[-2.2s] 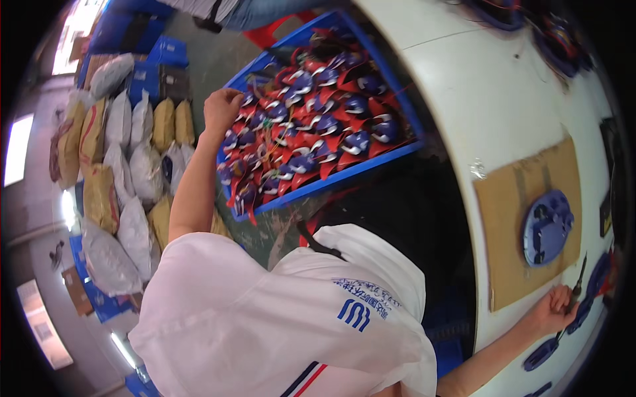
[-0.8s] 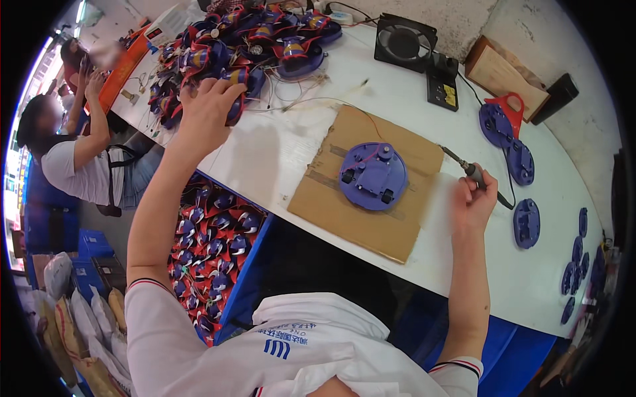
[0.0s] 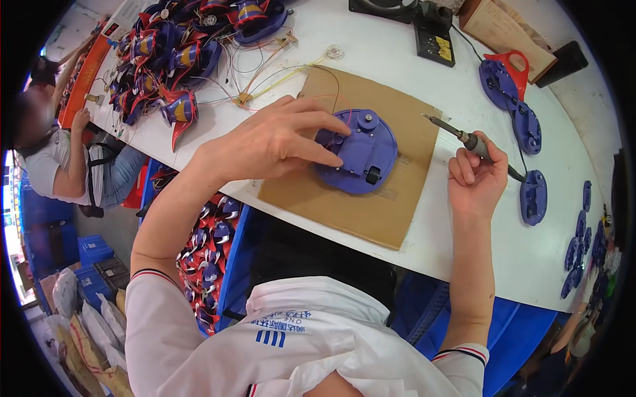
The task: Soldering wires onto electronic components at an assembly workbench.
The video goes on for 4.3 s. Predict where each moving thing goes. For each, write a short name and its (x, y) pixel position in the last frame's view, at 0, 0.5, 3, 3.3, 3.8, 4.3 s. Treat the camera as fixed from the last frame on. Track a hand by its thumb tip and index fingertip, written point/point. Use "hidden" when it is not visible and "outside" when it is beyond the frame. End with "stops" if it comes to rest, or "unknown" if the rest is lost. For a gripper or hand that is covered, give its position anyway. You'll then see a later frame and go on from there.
soldering iron: (474, 144) (461, 148) hidden (423, 170) (432, 166) (444, 162)
left hand: (311, 150)/(329, 153) (319, 151)/(332, 147) (333, 181)/(330, 187) (332, 180)/(330, 187) (334, 180)/(330, 187) (312, 176)/(309, 166)
right hand: (489, 144)/(477, 129) (477, 147)/(463, 134) unknown

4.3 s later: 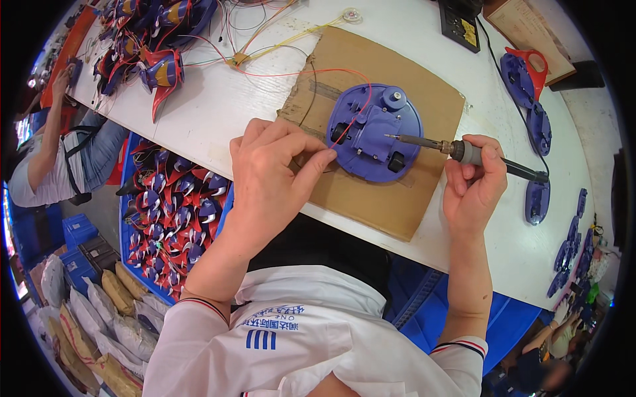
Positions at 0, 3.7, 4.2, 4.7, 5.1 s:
soldering iron: (467, 153) hidden (470, 142) (474, 142) (493, 145)

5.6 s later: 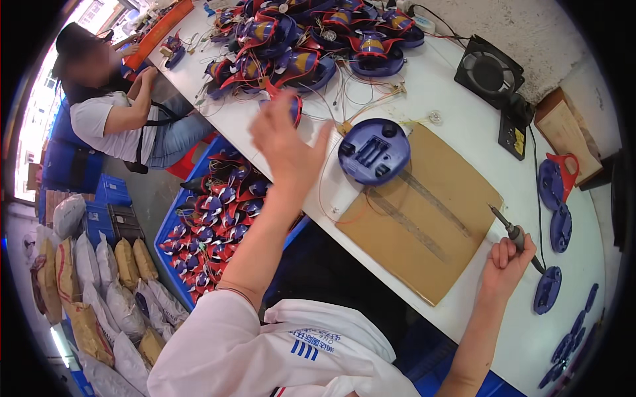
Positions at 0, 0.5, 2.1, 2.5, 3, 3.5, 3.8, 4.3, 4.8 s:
soldering iron: (516, 234) (515, 236) (561, 235) (528, 229) (530, 227) (537, 221) (533, 227) (523, 233) (524, 230)
round purple wheeled toy base: (374, 152) (387, 153) (326, 82) stops
round purple wheeled toy base: (547, 290) (547, 290) (490, 287) (431, 227) stops
purple and red toy body with wires: (285, 106) (380, 146) (318, 68) stops
purple and red toy body with wires: hidden hidden hidden hidden hidden (210, 309) (216, 308) (110, 236) (324, 97)
left hand: (321, 125)/(302, 96) (400, 173)/(365, 103) (466, 301)/(483, 288) (406, 255)/(435, 200) (239, 163)/(240, 160) (180, 241)/(174, 246) (225, 308)/(208, 302) (100, 247)/(113, 212) (304, 117)/(342, 76)
right hand: (529, 235)/(521, 228) (525, 235)/(517, 228) (571, 238)/(564, 230) (539, 229)/(531, 223) (534, 228)/(528, 232) (540, 225)/(537, 237) (539, 225)/(534, 234) (530, 228)/(522, 228) (533, 229)/(526, 229)

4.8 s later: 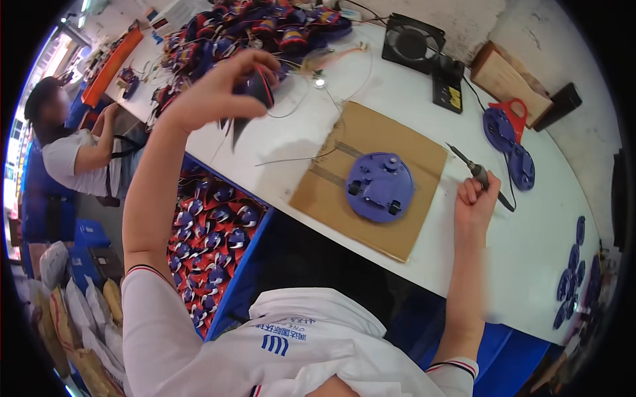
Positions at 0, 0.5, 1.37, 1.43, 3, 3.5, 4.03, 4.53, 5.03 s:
soldering iron: (480, 175) (480, 175) (456, 186) (452, 186) (450, 187) (452, 187) (453, 185) (459, 186) (446, 193)
purple and red toy body with wires: (255, 91) (218, 110) stops
left hand: (242, 111)/(269, 72) (293, 152)/(309, 144) (374, 142)/(376, 140) (373, 160)/(374, 156) (375, 185)/(377, 181) unknown
right hand: (489, 172)/(482, 173) (490, 172)/(480, 168) (470, 179)/(457, 177) (467, 179)/(453, 177) (466, 178)/(450, 177) (467, 178)/(451, 177) (468, 178)/(452, 175) (471, 178)/(458, 174) (463, 183)/(447, 183)

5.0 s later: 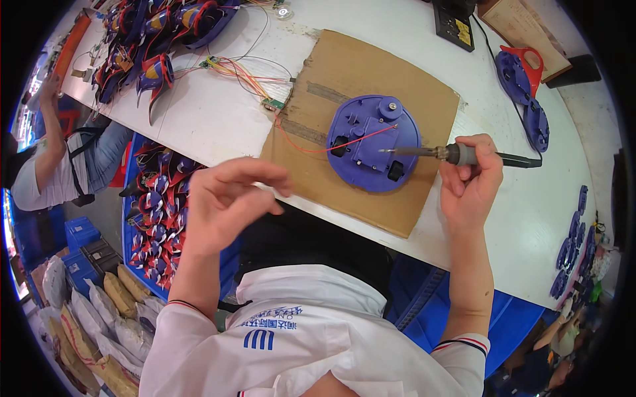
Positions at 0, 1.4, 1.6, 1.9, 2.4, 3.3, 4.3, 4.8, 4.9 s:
soldering iron: (461, 154) (440, 163) (440, 163) (440, 162) (450, 159) (501, 149) (493, 145) (489, 143) (487, 141)
round purple wheeled toy base: (373, 144) (373, 144) (373, 144) (373, 144) (373, 144) (327, 81) (319, 69) (301, 55) (301, 52)
purple and red toy body with wires: (156, 74) (156, 74) (156, 74) (156, 74) (156, 74) (156, 74) (300, 51) (286, 39) (287, 37)
left hand: (270, 189)/(277, 162) (335, 176)/(334, 181) (335, 174)/(335, 181) (336, 172)/(336, 179) (338, 173)/(336, 180) (308, 100)/(291, 64) (326, 91)/(297, 33) (300, 75)/(283, 21) (299, 69)/(276, 15)
right hand: (484, 144)/(463, 141) (461, 149)/(442, 149) unknown

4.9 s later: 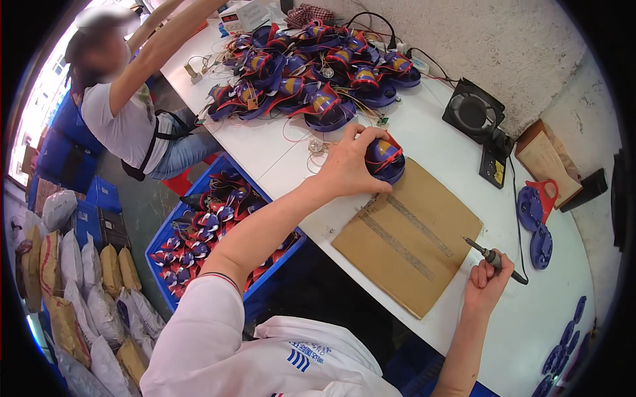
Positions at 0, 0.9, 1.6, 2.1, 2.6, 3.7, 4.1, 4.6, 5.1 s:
soldering iron: (494, 258) (539, 212) (547, 242) (528, 251) (511, 249) (494, 241) (494, 243) (503, 251) (503, 252)
round purple wheeled toy base: (385, 166) (331, 116) stops
round purple wheeled toy base: (541, 247) (541, 247) (472, 311) (438, 258) (409, 277) (407, 236) stops
purple and red toy body with wires: (383, 154) (324, 104) stops
purple and red toy body with wires: hidden hidden hidden hidden hidden (220, 181) (202, 172) (239, 162) (315, 146)
left hand: (384, 181)/(382, 136) (483, 264)/(495, 254) (453, 332)/(482, 307) (428, 294)/(451, 247) (386, 291)/(416, 239) (222, 179)/(217, 173) (218, 172)/(204, 164) (185, 56)/(177, 33) (308, 147)/(330, 135)
right hand: (506, 254)/(499, 252) (546, 210)/(537, 203) (554, 242)/(548, 236) (536, 249)/(529, 245) (519, 249)/(511, 241) (505, 237)/(497, 234) (505, 240)/(497, 236) (514, 251)/(507, 248) (514, 252)/(506, 246)

